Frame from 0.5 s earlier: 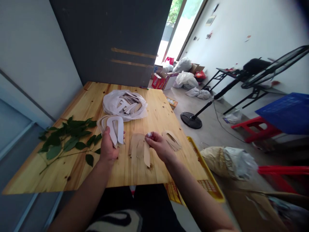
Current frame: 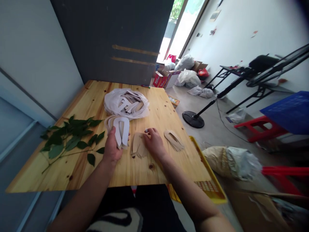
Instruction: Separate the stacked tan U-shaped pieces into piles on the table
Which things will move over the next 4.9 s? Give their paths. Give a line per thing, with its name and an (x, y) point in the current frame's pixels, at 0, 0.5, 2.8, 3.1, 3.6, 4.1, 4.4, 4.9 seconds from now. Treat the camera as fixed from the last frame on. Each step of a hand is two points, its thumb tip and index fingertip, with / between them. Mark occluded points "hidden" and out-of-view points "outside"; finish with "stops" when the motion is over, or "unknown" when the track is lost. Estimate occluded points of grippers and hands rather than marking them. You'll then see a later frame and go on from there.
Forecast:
stack of tan and white U-shaped pieces: (119, 130) (128, 131) (123, 132) stops
tan U-shaped piece: hidden hidden (132, 137) (134, 137) (170, 137) (179, 137) (174, 138) (174, 138)
left hand: (115, 126)/(121, 125) (128, 132)/(130, 126) (122, 129)/(127, 126) (129, 131)/(130, 128) (124, 130)/(126, 129) stops
right hand: (146, 134)/(146, 134) (129, 130)/(131, 131) (136, 131)/(136, 134) (135, 133)/(136, 137) (175, 131)/(172, 132) (178, 130)/(177, 131) (177, 131)/(176, 132) (172, 134)/(165, 129)

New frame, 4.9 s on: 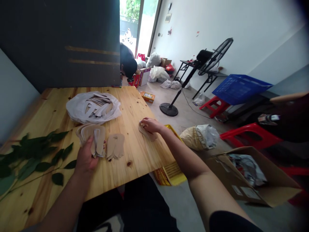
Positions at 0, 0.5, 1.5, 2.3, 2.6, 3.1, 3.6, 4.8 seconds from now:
stack of tan and white U-shaped pieces: (93, 138) (94, 138) (95, 139) (96, 140) (92, 137) (73, 139) (77, 138) (84, 138)
tan U-shaped piece: hidden hidden hidden (104, 140) (110, 135) (119, 140) (114, 143) (114, 144)
left hand: (94, 137)/(96, 134) (96, 137)/(97, 134) (94, 137)/(100, 131) (92, 135)/(100, 132) (85, 135)/(93, 130) (64, 138)/(72, 131) (69, 137)/(77, 131) (77, 136)/(85, 130)
right hand: (146, 127)/(139, 124) (144, 125)/(140, 124) (96, 134)/(102, 135) (105, 133)/(105, 134) (113, 126)/(117, 127) (115, 132)/(119, 133) (115, 134)/(119, 136) (120, 133)/(119, 133)

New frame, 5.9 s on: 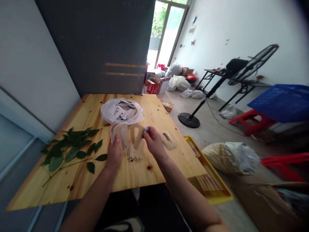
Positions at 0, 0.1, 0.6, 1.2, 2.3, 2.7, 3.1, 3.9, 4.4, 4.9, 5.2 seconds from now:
stack of tan and white U-shaped pieces: (119, 135) (118, 135) (118, 136) (119, 136) (121, 137) (122, 137) (123, 138) (118, 139) (119, 138) (117, 137) (112, 137)
tan U-shaped piece: (137, 134) (146, 135) (169, 137) (166, 139) stops
tan U-shaped piece: hidden hidden hidden hidden hidden hidden hidden (124, 140) (125, 139) (132, 134) (135, 141)
left hand: (117, 135)/(119, 130) (116, 134)/(119, 131) (116, 135)/(117, 131) (116, 135)/(118, 132) (120, 135)/(128, 134) (120, 135)/(128, 134) (121, 136)/(128, 134) (121, 136)/(125, 133) (124, 137)/(126, 137) (118, 135)/(120, 133) (113, 135)/(115, 131)
right hand: (143, 130)/(143, 133) (152, 130)/(152, 132) (170, 130)/(172, 134) (170, 131)/(169, 133) (123, 136)/(127, 138) (124, 136)/(128, 138) (124, 136)/(128, 138) (129, 132)/(129, 133) (131, 133)/(132, 132) (141, 130)/(144, 132) (144, 136)/(147, 139)

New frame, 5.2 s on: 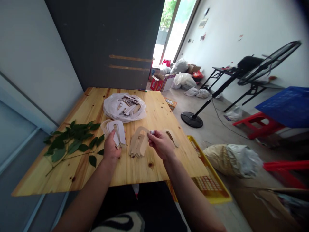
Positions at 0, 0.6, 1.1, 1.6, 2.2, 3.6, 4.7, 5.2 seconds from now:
stack of tan and white U-shaped pieces: (115, 131) (117, 132) (119, 132) (125, 134) stops
tan U-shaped piece: (140, 138) (138, 142) (137, 146) stops
left hand: (115, 130)/(118, 126) (117, 130)/(119, 127) (119, 130)/(121, 127) (119, 129)/(125, 127) (122, 129)/(129, 128) (127, 131)/(128, 128) stops
right hand: (148, 133)/(150, 136) (144, 137)/(145, 136) (146, 136)/(146, 134) (134, 129)/(135, 128) (126, 132)/(128, 132) (129, 132)/(130, 136) (129, 131)/(132, 137) (129, 132)/(133, 136)

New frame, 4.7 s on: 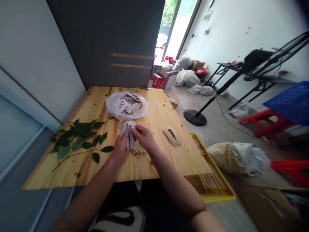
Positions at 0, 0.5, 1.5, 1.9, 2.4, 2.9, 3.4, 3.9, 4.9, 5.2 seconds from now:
tan U-shaped piece: hidden hidden hidden hidden hidden (132, 134) (176, 132) (173, 134) stops
right hand: (130, 128)/(134, 134) (131, 130)/(135, 133) (125, 125)/(130, 128) (125, 124)/(130, 129) (128, 127)/(130, 129) (132, 128)/(137, 132) (176, 127)/(178, 127) (174, 125)/(174, 125) (138, 128)/(137, 128) (137, 129)/(139, 132)

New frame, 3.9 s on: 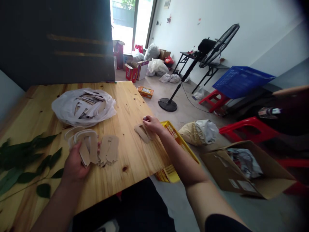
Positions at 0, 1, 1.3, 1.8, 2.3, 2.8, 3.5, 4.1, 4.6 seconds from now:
stack of tan and white U-shaped pieces: (84, 144) (87, 147) (87, 147) (92, 147) (86, 145) (79, 144) (62, 145) (72, 147) (69, 146)
tan U-shaped piece: (143, 131) (136, 137) (136, 137) (136, 137) (136, 137) (136, 137) (136, 137) (136, 137) hidden
tan U-shaped piece: hidden (91, 147) (92, 147) (95, 147) (99, 142) (102, 147) (105, 149) (107, 150) (107, 150)
tan U-shaped piece: hidden hidden hidden hidden hidden hidden (64, 145) (77, 145) (120, 134)
left hand: (82, 141)/(91, 135) (84, 141)/(94, 138) (85, 141)/(94, 139) (86, 140)/(98, 136) (76, 140)/(87, 134) (72, 138)/(80, 133) (52, 142)/(65, 132) (66, 142)/(78, 135) (63, 142)/(74, 134)
right hand: (144, 121)/(144, 121) (98, 138)/(97, 137) (97, 139)/(100, 142) (99, 136)/(104, 139) (107, 131)/(113, 133) (107, 136)/(115, 137) (113, 136)/(116, 138) (87, 140)/(95, 144) (123, 130)/(128, 134)

